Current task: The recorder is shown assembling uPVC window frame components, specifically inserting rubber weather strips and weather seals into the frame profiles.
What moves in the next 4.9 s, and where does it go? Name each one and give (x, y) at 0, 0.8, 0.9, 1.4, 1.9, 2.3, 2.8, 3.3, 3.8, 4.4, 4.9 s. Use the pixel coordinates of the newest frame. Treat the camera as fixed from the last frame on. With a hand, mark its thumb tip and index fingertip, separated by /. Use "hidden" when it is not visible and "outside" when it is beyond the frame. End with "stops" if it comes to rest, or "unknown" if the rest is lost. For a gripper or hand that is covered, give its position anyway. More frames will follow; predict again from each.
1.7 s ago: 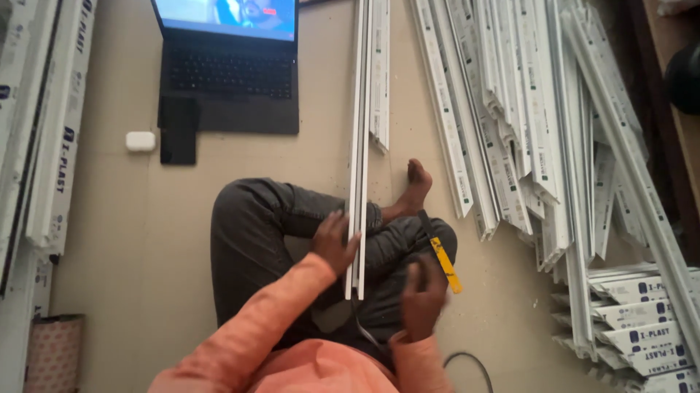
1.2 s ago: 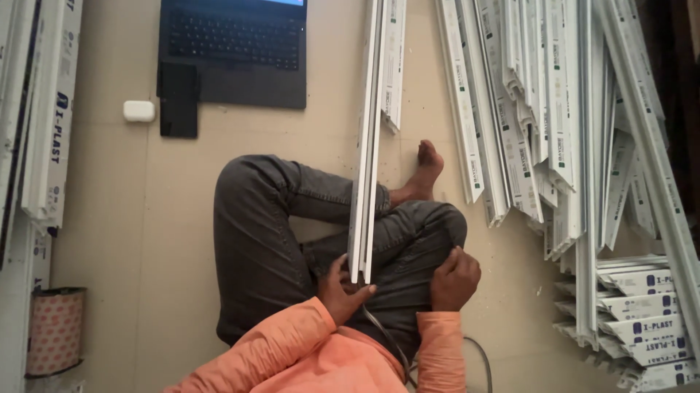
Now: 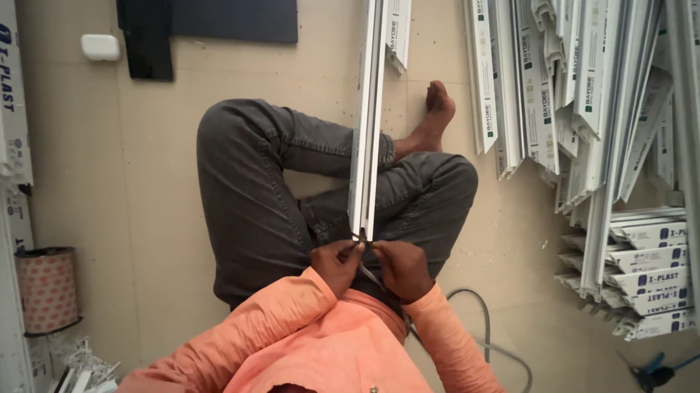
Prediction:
white uPVC frame profile: (369, 120) (369, 120) (369, 120) (369, 120) (372, 123) (369, 124) (367, 127) (364, 126) (366, 122) (375, 114) (385, 118)
yellow-handled cutting blade: (369, 243) (370, 248) (372, 249) (391, 263) (449, 217) (457, 228) stops
long grey rubber weather strip: (410, 325) (408, 322) (409, 322) (411, 328) (474, 347) stops
left hand: (362, 245)/(358, 244) (355, 250)/(352, 253) (355, 251)/(353, 253) (338, 259)/(335, 251) (372, 232)/(361, 208) (362, 229)/(362, 210) (354, 247)/(354, 212) (351, 244)/(356, 224) (348, 228)/(349, 226) (358, 222)/(349, 227) (376, 211)/(361, 217)
right hand: (378, 249)/(377, 242) (389, 257)/(383, 247) (394, 260)/(386, 249) (406, 267)/(402, 262) (451, 231)/(462, 218) (386, 229)/(398, 215) (358, 221)/(368, 204) (355, 222)/(365, 204) (356, 221)/(366, 203) (362, 220)/(364, 206) (380, 209)/(369, 205)

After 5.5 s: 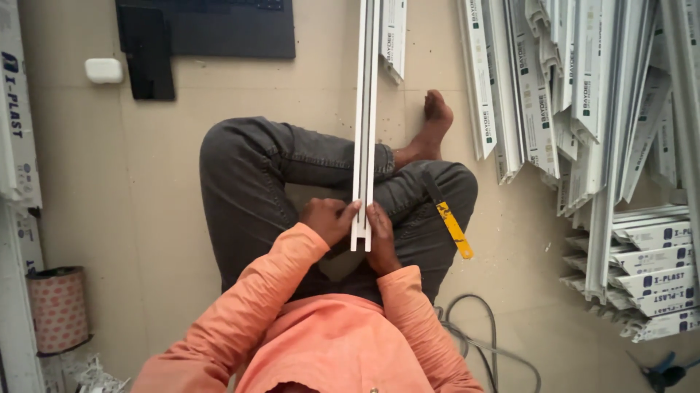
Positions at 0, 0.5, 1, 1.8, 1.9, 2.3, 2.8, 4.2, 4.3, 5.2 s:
white uPVC frame profile: (366, 124) (360, 109) (349, 33) (369, 11) (369, 11) (369, 11) hidden hidden hidden hidden
white uPVC frame profile: (477, 79) (477, 79) (477, 79) (473, 28) (471, 26) (408, 45) (319, 169) (383, 208) (390, 206) (339, 141)
long grey rubber weather strip: (468, 338) (468, 338) (468, 338) (468, 338) (468, 338) (468, 338) (468, 338) (468, 338) (484, 343) (454, 323)
left hand: (359, 205)/(345, 214) (343, 198)/(351, 200) (339, 193)/(346, 190) (351, 202)/(353, 187) (351, 201)/(353, 186) (353, 206)/(355, 189) (343, 188)/(355, 180) (324, 161)/(348, 167) (326, 160)/(349, 166) (344, 183)/(351, 175)
right hand: (371, 207)/(357, 204) (340, 234)/(358, 195) (367, 106)/(359, 94) (465, 133)/(488, 115) (462, 132)/(478, 116) (413, 155)/(406, 127) (386, 184)/(356, 169) (420, 297)/(426, 285) (416, 294)/(420, 286) (351, 240)/(345, 244)

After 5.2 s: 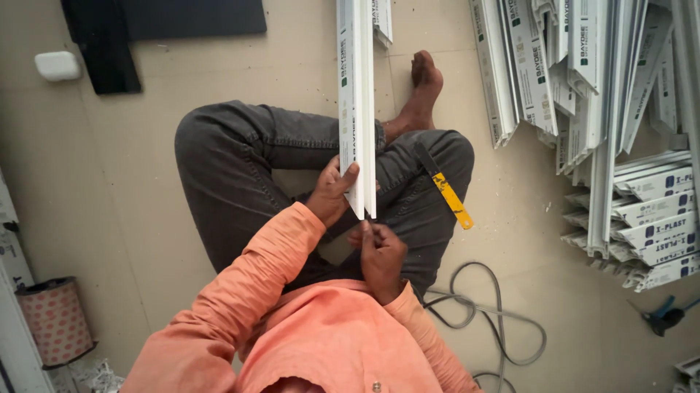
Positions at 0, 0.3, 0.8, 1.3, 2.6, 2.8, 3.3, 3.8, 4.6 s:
white uPVC frame profile: (355, 109) (357, 107) (357, 94) (359, 89) (360, 92) (360, 93) (362, 88) (359, 75) (354, 77)
long grey rubber weather strip: (476, 309) (472, 306) (464, 310) (459, 307) (457, 304) (458, 309) (447, 313) (376, 271) (424, 288)
left hand: (355, 165)/(362, 157) (357, 165)/(362, 156) (358, 168)/(360, 155) (359, 168)/(363, 156) (356, 168)/(365, 158) (355, 169)/(366, 160) (357, 166)/(366, 157) (355, 165)/(367, 159) (341, 156)/(361, 154)
right hand: (364, 225)/(358, 229) (368, 223)/(362, 227) (370, 225)/(410, 203) (367, 234)/(373, 234) (371, 247)/(372, 256) (373, 232)/(371, 242) (369, 203)/(378, 188) (367, 81)/(381, 85) (355, 188)/(364, 162)

